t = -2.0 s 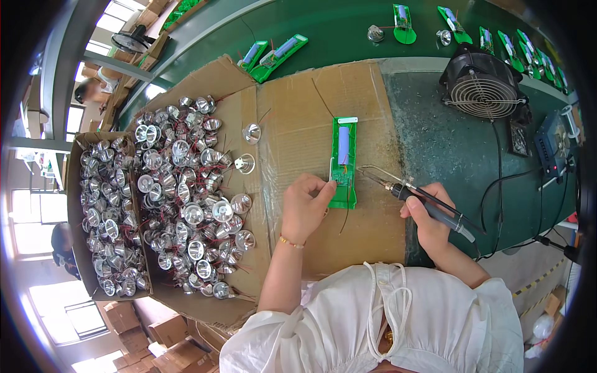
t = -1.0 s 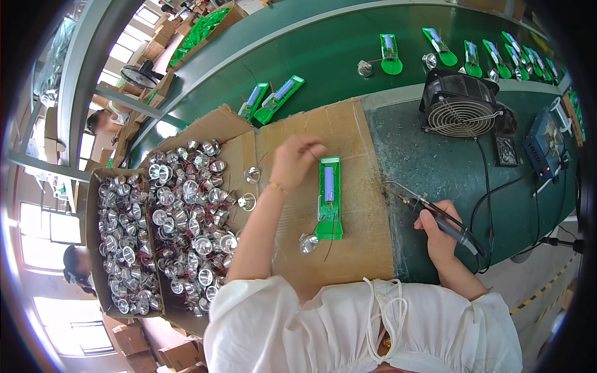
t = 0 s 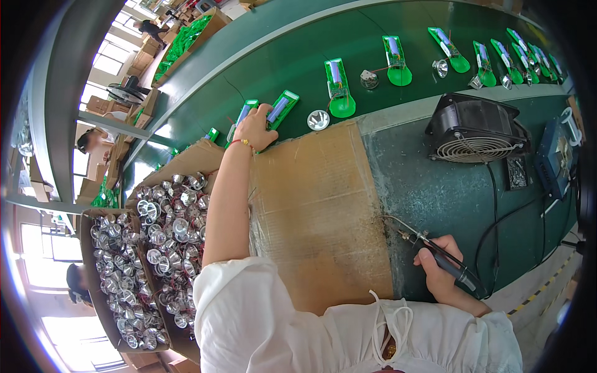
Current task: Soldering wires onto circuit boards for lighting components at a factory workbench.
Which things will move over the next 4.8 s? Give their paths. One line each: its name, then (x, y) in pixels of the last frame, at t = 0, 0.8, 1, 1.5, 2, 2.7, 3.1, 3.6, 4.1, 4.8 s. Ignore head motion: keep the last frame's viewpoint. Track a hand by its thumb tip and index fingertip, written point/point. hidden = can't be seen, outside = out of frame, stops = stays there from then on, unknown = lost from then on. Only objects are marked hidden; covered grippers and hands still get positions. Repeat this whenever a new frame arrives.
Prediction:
soldering iron with solder feeder: (442, 258) (445, 254) (439, 264) (408, 284) (410, 281) (407, 281) (422, 281) (425, 281) (413, 285) (421, 285)
green housing with circuit board and battery: (278, 113) (337, 251) stops
silver reflector cup with wires: (256, 217) (277, 234) (283, 239) (316, 275) (316, 274) (316, 275) (316, 276) (318, 280) (321, 284) (325, 300)
left hand: (275, 132)/(272, 110) (256, 191)/(249, 185) (284, 218)/(286, 215) (333, 263)/(330, 263) (334, 261)/(330, 263) unknown
right hand: (423, 249)/(429, 246) (429, 241)/(432, 240) (421, 255)/(426, 254) (384, 281)/(393, 275) (392, 276)/(398, 272) (384, 277)/(392, 272) (402, 276)/(407, 270) (404, 277)/(410, 270) (392, 280)/(400, 276) (400, 277)/(407, 273)

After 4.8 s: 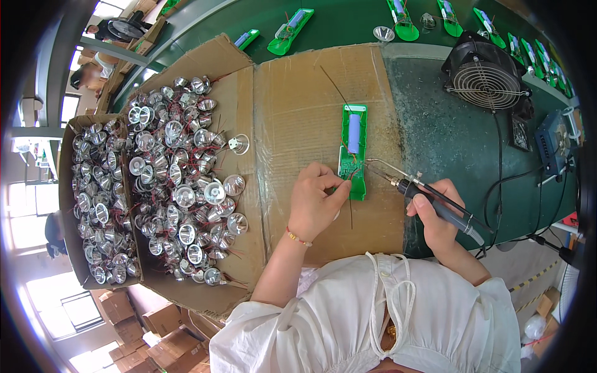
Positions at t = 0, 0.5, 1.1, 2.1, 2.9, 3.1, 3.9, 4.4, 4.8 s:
soldering iron with solder feeder: (438, 206) (454, 200) (456, 195) (454, 191) (437, 199) (423, 199) (425, 193) (418, 188) (417, 186)
green housing with circuit board and battery: (353, 152) (359, 146) (377, 16) stops
green housing with circuit board and battery: (290, 32) (290, 32) (312, 13) (335, 141) stops
silver reflector cup with wires: (334, 213) (340, 205) (353, 34) stops
silver reflector cup with wires: (239, 145) (239, 145) hidden hidden (319, 209) (313, 186) (316, 184) (329, 205) (329, 205)
left hand: (347, 184)/(344, 185) (339, 179)/(337, 179) (311, 22)/(294, 18) (295, 153)/(281, 152) (325, 179)/(320, 173) (328, 174)/(323, 173) (333, 172)/(328, 174) stops
right hand: (418, 194)/(423, 191) (432, 186)/(436, 184) (433, 180)/(437, 179) (434, 175)/(437, 175) (415, 192)/(422, 184) (395, 191)/(403, 186) (404, 182)/(409, 181) (389, 179)/(397, 177) (389, 177)/(395, 177)

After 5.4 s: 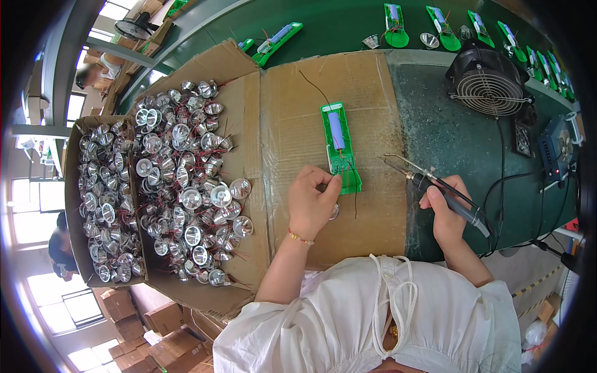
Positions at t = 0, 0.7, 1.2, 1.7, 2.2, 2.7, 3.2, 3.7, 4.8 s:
soldering iron with solder feeder: (450, 200) (459, 200) (457, 194) (463, 195) (460, 198) (459, 199) (424, 215) (417, 211) (427, 217)
green housing with circuit board and battery: (340, 148) (364, 22) stops
green housing with circuit board and battery: (277, 42) (277, 42) (317, 60) (350, 161) stops
silver reflector cup with wires: (333, 212) (346, 45) stops
silver reflector cup with wires: (240, 188) hidden hidden (244, 186) (284, 155) (299, 177) (314, 200) (319, 196) (319, 200)
left hand: (337, 177)/(331, 182) (315, 26)/(307, 16) (313, 78)/(303, 49) (264, 177)/(232, 170) (308, 199)/(293, 193) (313, 158)/(313, 157) (331, 187)/(326, 188) (333, 183)/(330, 186) (339, 189)/(332, 188)
right hand: (431, 187)/(435, 187) (436, 186)/(441, 185) (442, 182)/(446, 182) (447, 181)/(450, 179) (443, 181)/(446, 181) (442, 185)/(445, 184) (398, 210)/(406, 203) (392, 203)/(400, 200) (407, 206)/(412, 202)

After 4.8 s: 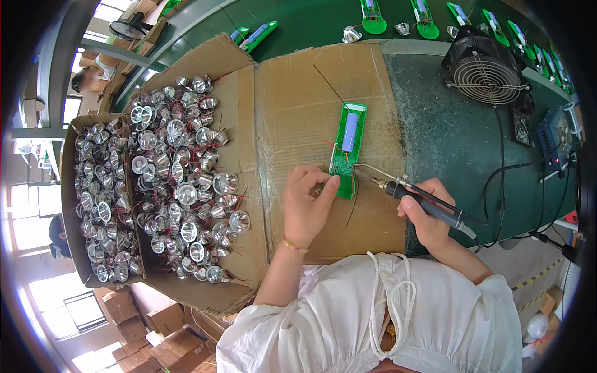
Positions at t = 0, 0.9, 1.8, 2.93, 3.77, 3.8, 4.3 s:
soldering iron with solder feeder: (428, 206) (424, 204) (422, 204) (461, 193) (465, 189) stops
green housing with circuit board and battery: (348, 150) (348, 150) (348, 150) (356, 142) (369, 11) stops
green housing with circuit board and battery: (258, 36) (258, 36) (258, 36) (258, 36) (312, 48) (319, 61) (351, 149)
silver reflector cup with wires: (316, 191) (320, 190) (320, 189) hidden (348, 34) stops
left hand: (336, 180)/(330, 179) (341, 184)/(334, 185) (340, 186)/(332, 187) (327, 178)/(325, 182) (304, 70)/(290, 45) (319, 84)/(304, 57) (222, 125)/(213, 125)
right hand: (407, 196)/(412, 192) (399, 196)/(407, 194) (398, 196)/(406, 194) (444, 181)/(448, 180) (443, 177)/(446, 176) (446, 175)/(449, 175) (444, 168)/(445, 169)

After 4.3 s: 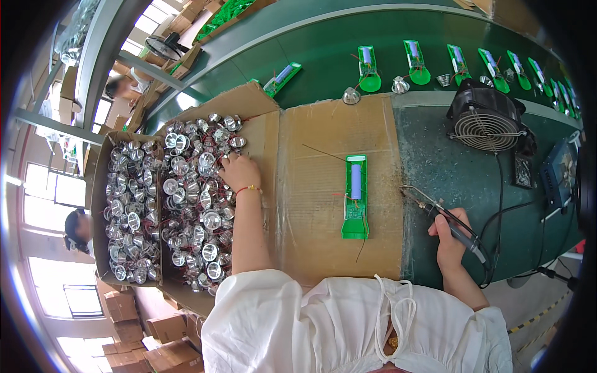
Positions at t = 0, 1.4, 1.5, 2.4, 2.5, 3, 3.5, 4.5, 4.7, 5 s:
soldering iron with solder feeder: (457, 230) (422, 249) (424, 248) (423, 243) (420, 242) (429, 243) (450, 232) (452, 226) (458, 230) (456, 239)
green housing with circuit board and battery: (355, 197) (355, 197) (355, 197) (355, 197) (355, 197) (355, 197) (358, 185) (360, 70) stops
green housing with circuit board and battery: (282, 78) (282, 78) (282, 78) (282, 78) (282, 78) (282, 78) (282, 78) (354, 170) (364, 198) (366, 202)
silver reflector cup with wires: hidden (330, 230) (330, 230) (330, 231) (330, 230) (334, 246) (358, 239) (356, 97) stops
left hand: (249, 160)/(241, 159) (352, 218)/(346, 220) (352, 218)/(346, 220) (352, 218)/(349, 220) (352, 217)/(350, 220) (352, 218)/(350, 224) (354, 216)/(350, 220) (363, 193)/(352, 161) (373, 224)/(351, 189) (243, 170)/(233, 180)
right hand: (441, 214)/(443, 215) (400, 239)/(408, 237) (402, 238)/(409, 236) (402, 235)/(409, 232) (400, 233)/(406, 231) (410, 231)/(414, 230) (433, 219)/(437, 219) (437, 211)/(440, 210) (443, 211)/(445, 211) (434, 218)/(437, 218)

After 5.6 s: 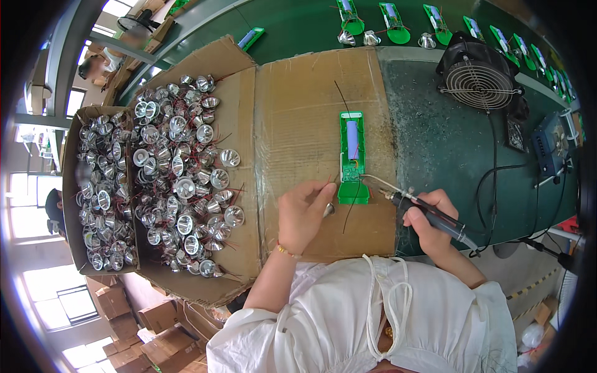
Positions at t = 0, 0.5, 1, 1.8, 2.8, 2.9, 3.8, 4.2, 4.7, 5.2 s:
soldering iron with solder feeder: (433, 218) (425, 210) (434, 212) (434, 212) (429, 215) (429, 215) (450, 206) (452, 197) (448, 202) (455, 194)
green housing with circuit board and battery: (353, 158) (353, 158) (353, 158) (353, 158) (353, 158) (353, 158) (353, 158) (340, 67) (341, 21) (341, 21)
green housing with circuit board and battery: (250, 39) (250, 39) (250, 39) (250, 39) (250, 39) (250, 39) (250, 39) (250, 39) (274, 33) (331, 130)
silver reflector cup with wires: (327, 209) (328, 197) (327, 196) (328, 195) (336, 197) (336, 197) (333, 210) (335, 112) (322, 41) (322, 41)
left hand: (330, 189)/(329, 187) (343, 184)/(338, 190) (343, 184)/(338, 190) (343, 183)/(338, 190) (353, 189)/(347, 192) (353, 189)/(346, 192) (322, 178)/(320, 179) (333, 91)/(326, 97) (272, 50)/(265, 32) (340, 161)/(316, 123)
right hand: (411, 207)/(418, 204) (400, 200)/(408, 198) (414, 200)/(419, 198) (413, 199)/(418, 197) (408, 206)/(415, 206) (408, 206)/(414, 205) (431, 191)/(435, 191) (431, 180)/(435, 181) (425, 187)/(433, 186) (435, 174)/(437, 175)

